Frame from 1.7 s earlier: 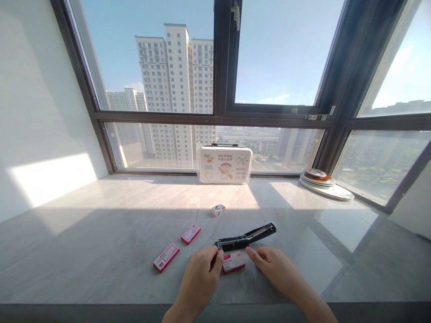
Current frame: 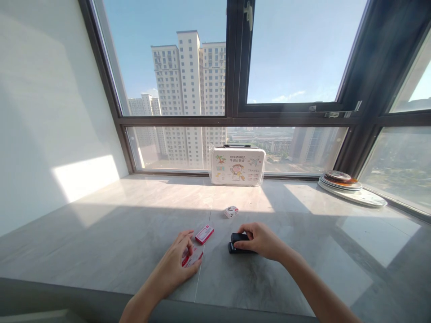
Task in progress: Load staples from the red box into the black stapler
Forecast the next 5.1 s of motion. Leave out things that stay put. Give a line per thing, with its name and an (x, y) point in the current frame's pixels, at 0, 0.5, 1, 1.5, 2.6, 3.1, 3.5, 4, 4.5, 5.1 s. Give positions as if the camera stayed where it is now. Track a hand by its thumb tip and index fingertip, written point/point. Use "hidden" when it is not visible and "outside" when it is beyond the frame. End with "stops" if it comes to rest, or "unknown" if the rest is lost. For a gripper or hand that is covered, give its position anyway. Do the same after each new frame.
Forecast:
black stapler: (242, 243) (257, 248) (276, 255) (216, 246) (198, 240) stops
red staple box: (195, 258) hidden hidden hidden hidden hidden hidden (185, 249) stops
red and white staple box: (187, 256) hidden hidden hidden hidden hidden hidden (176, 248) stops
red and white staple box: (204, 234) (216, 223) (222, 213) (198, 231) (184, 226) stops
small white printed box: (231, 212) (231, 212) (233, 213) (207, 232) (192, 228) stops
left hand: (197, 260)/(195, 252) (223, 235)/(220, 215) (233, 226)/(234, 216) (207, 249)/(209, 238) (190, 242)/(193, 233) (189, 240)/(194, 233) (190, 245)/(197, 235) (245, 253)/(243, 235) (246, 254)/(243, 236) unknown
right hand: (237, 246)/(240, 240) (249, 241)/(257, 246) (268, 243)/(273, 250) (215, 239)/(210, 238) (199, 241)/(196, 251) (198, 242)/(196, 252) (234, 233)/(229, 234) (259, 255)/(258, 235) (257, 255)/(257, 236) unknown

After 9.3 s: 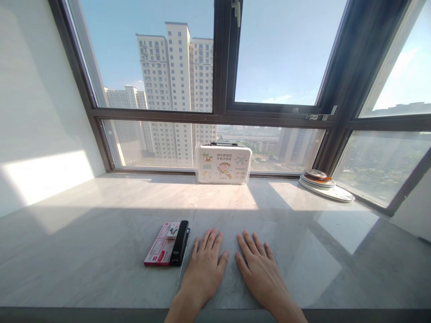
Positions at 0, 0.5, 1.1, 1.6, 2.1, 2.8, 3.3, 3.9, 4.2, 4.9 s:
black stapler: (180, 243) (180, 243) (216, 240) (231, 238) (237, 239) stops
red staple box: (164, 252) (164, 252) (164, 252) (164, 252) (170, 252) (237, 265) (223, 264) (233, 270) stops
silver strip of staples: hidden hidden hidden hidden hidden hidden hidden (238, 263) (242, 259) (235, 254)
right hand: (238, 255)/(239, 236) (230, 249)/(228, 238) (221, 244)/(210, 229) (242, 218)/(238, 217) (275, 259)/(270, 253) (251, 253)/(257, 262) (230, 259)/(227, 262) (243, 274)/(242, 262) (238, 278)/(239, 259) (233, 258)/(230, 255)

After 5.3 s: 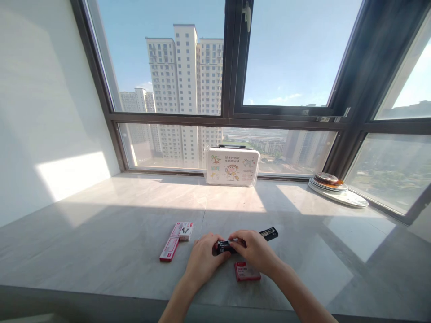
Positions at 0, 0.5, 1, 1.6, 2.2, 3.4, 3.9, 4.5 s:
black stapler: (247, 241) (246, 242) (247, 242) (228, 243) (259, 249) (241, 252) stops
red staple box: (247, 272) (247, 272) (247, 272) (247, 272) (233, 258) (233, 268) stops
red and white staple box: (169, 249) (169, 249) (169, 249) (169, 249) (169, 249) (195, 264) (233, 257) (233, 264)
red and white staple box: (176, 230) (176, 230) (176, 230) (176, 230) (176, 230) (176, 230) (176, 230) (177, 258)
left hand: (228, 253)/(226, 245) (228, 253)/(224, 245) (227, 254)/(225, 245) (223, 253)/(221, 246) (230, 276)/(244, 254) (194, 279)/(196, 264) (239, 273)/(234, 236) (177, 269)/(175, 263)
right hand: (232, 243)/(230, 242) (234, 246)/(235, 248) (266, 239)/(263, 243) (230, 246)/(235, 243) (253, 243)/(254, 252) (244, 250)/(243, 246) stops

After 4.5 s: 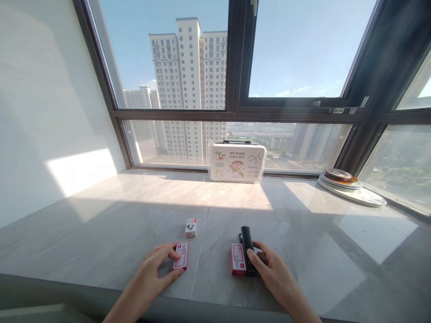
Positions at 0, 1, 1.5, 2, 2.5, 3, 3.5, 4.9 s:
black stapler: (248, 250) (248, 251) (248, 251) (247, 251) (251, 247) (312, 244) (318, 244) (318, 244)
red staple box: (238, 273) (238, 273) (238, 273) (237, 275) (240, 272) (305, 262) (311, 261) (311, 261)
red and white staple box: (238, 257) (238, 257) (238, 257) (237, 270) (240, 267) (305, 258) (311, 256) (311, 256)
red and white staple box: (181, 256) (238, 254) (238, 254) (236, 254) (239, 252) (304, 248) (311, 248) (311, 248)
small white printed box: (191, 227) (191, 227) (191, 227) (222, 234) (235, 232) (290, 230) (296, 230) (296, 230)
left hand: (180, 267)/(178, 260) (249, 280)/(241, 236) (199, 223)/(198, 225) (226, 229)/(216, 247) (241, 231)/(230, 256) (293, 232)/(291, 250) unknown
right hand: (250, 249)/(247, 246) (254, 246)/(248, 243) (253, 269)/(259, 246) (242, 277)/(241, 256) (246, 275)/(244, 257) (312, 269)/(301, 254) (345, 278)/(337, 260) (239, 254)/(241, 234)

